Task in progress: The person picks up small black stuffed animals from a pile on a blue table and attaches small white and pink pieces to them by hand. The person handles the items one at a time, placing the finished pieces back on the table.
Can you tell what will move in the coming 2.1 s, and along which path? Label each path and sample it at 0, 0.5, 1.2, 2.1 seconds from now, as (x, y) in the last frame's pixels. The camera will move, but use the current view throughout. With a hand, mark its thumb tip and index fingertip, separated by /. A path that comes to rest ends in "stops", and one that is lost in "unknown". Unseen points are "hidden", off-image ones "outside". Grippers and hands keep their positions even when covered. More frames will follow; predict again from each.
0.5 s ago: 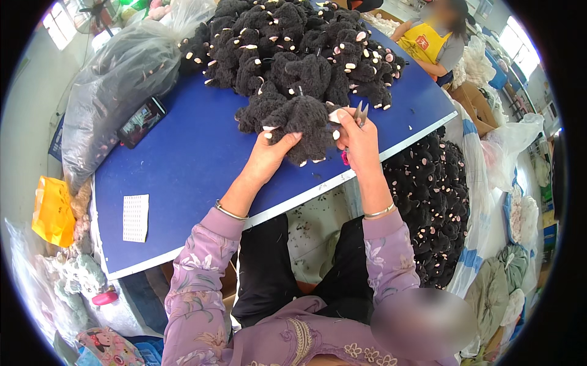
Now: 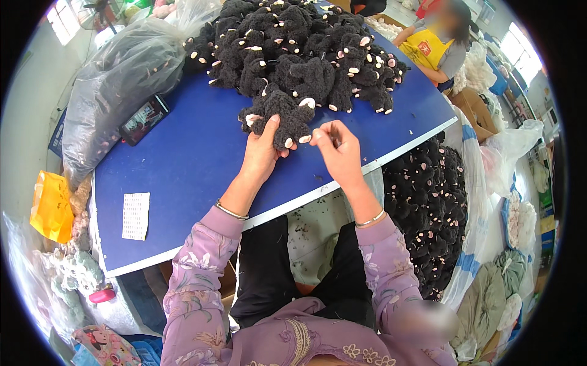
black plush toy: (281, 119) (275, 119) (273, 118) (266, 122)
left hand: (277, 116)/(286, 122) (289, 123)/(288, 120) (284, 125)/(282, 115) (276, 117)/(272, 107)
right hand: (315, 132)/(319, 138) (306, 140)/(310, 132) (286, 152)/(292, 145) (289, 157)/(300, 159)

